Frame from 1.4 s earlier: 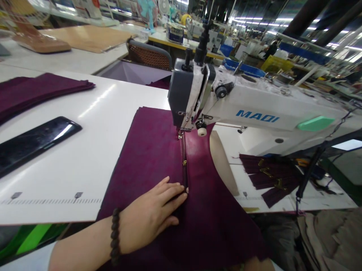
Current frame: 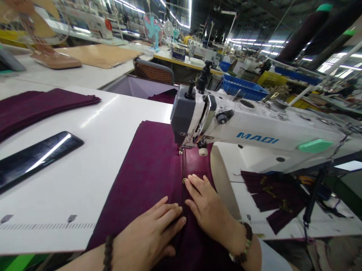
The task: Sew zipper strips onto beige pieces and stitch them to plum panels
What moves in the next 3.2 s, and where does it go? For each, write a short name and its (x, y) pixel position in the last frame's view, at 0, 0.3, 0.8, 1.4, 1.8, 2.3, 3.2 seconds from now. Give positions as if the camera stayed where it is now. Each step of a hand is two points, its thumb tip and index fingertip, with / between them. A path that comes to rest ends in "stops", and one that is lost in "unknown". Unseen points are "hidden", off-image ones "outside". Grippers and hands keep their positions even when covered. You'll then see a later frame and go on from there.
plum fabric panel with zipper: (176, 200) (175, 199) (175, 192) (175, 181) (174, 171) (172, 163) (172, 162)
beige fabric piece: (223, 179) (223, 179) (220, 174) (220, 168) (218, 163) stops
left hand: (170, 247)/(188, 222) (169, 246)/(187, 221) (175, 236)/(187, 211) (178, 215)/(186, 195) (176, 193)/(184, 179) (175, 179)/(183, 169) (176, 187)/(184, 168)
right hand: (189, 199)/(183, 181) (189, 199)/(183, 181) (190, 190)/(185, 175) (189, 177)/(185, 164) (187, 164)/(185, 153) (187, 156)/(185, 159) (188, 158)/(184, 155)

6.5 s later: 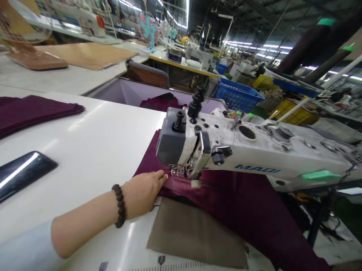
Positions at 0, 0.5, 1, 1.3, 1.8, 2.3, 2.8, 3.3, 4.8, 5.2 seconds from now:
plum fabric panel with zipper: (223, 192) (220, 197) (229, 194) (229, 186) (235, 182) (218, 190) (212, 194) (204, 199) (199, 195) (200, 196)
beige fabric piece: (195, 233) (195, 233) (201, 235) (206, 230) (199, 209) hidden hidden hidden hidden hidden
left hand: (155, 192)/(166, 184) (167, 187)/(172, 188) (166, 174)/(174, 175) (174, 181)/(177, 177) (176, 177)/(174, 183) (177, 186)/(174, 191) (173, 231)/(172, 189) (171, 212)/(173, 181) (171, 209)/(174, 176) (171, 207)/(173, 176)

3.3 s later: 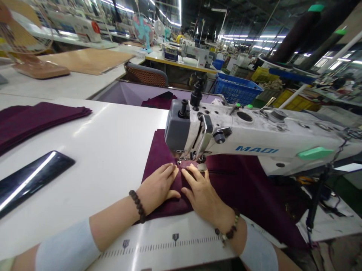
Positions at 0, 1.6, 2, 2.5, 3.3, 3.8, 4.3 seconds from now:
left hand: (180, 198)/(180, 170) (179, 196)/(180, 167) (180, 194)/(179, 166) (182, 191)/(180, 165) (183, 189)/(182, 162) (182, 187)/(181, 162) (183, 186)/(183, 161)
right hand: (185, 187)/(181, 170) (211, 198)/(195, 191) (188, 180)/(183, 166) stops

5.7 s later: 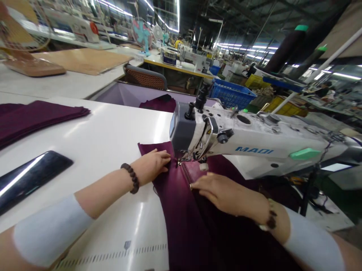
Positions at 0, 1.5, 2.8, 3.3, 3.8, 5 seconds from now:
plum fabric panel with zipper: (201, 207) (194, 205) (210, 227) (212, 203) (209, 205) (203, 231)
left hand: (170, 169)/(173, 165) (167, 195)/(178, 175) outside outside/(183, 269) outside (168, 237)/(167, 238)
right hand: (202, 190)/(190, 187) (186, 191)/(178, 177) outside/(195, 253) outside/(215, 248) outside/(219, 258) outside

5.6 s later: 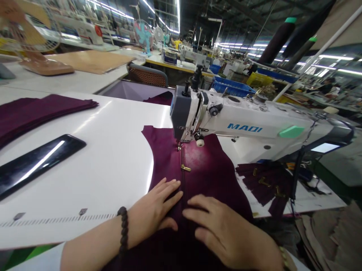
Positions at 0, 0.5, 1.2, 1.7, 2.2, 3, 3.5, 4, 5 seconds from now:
plum fabric panel with zipper: (192, 196) (192, 190) (192, 185) (187, 178) (186, 176) (185, 175) (181, 167) (180, 160) (179, 154)
left hand: (174, 229)/(183, 193) (178, 231)/(184, 194) (178, 210)/(184, 184) (177, 193)/(181, 172) (175, 188)/(180, 168) (176, 203)/(182, 179) (175, 186)/(181, 167) (175, 175)/(180, 160) (174, 163)/(180, 152)
right hand: (193, 229)/(180, 210) (191, 179)/(183, 167) (187, 172)/(182, 160) (184, 160)/(181, 151) (186, 169)/(183, 153) (191, 173)/(182, 162) (189, 162)/(181, 153) (186, 154)/(181, 148) (187, 150)/(183, 152)

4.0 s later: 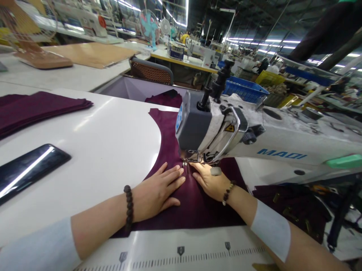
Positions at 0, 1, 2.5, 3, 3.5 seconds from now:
plum fabric panel with zipper: (186, 181) (184, 171) (198, 204) (196, 203) (195, 204)
left hand: (179, 203)/(186, 181) (179, 185)/(186, 170) (181, 176)/(182, 168) (188, 196)/(184, 169) (188, 192)/(182, 168)
right hand: (194, 173)/(187, 164) (195, 166)/(189, 167) (192, 202)/(187, 183) (194, 183)/(187, 166) (193, 182)/(188, 166)

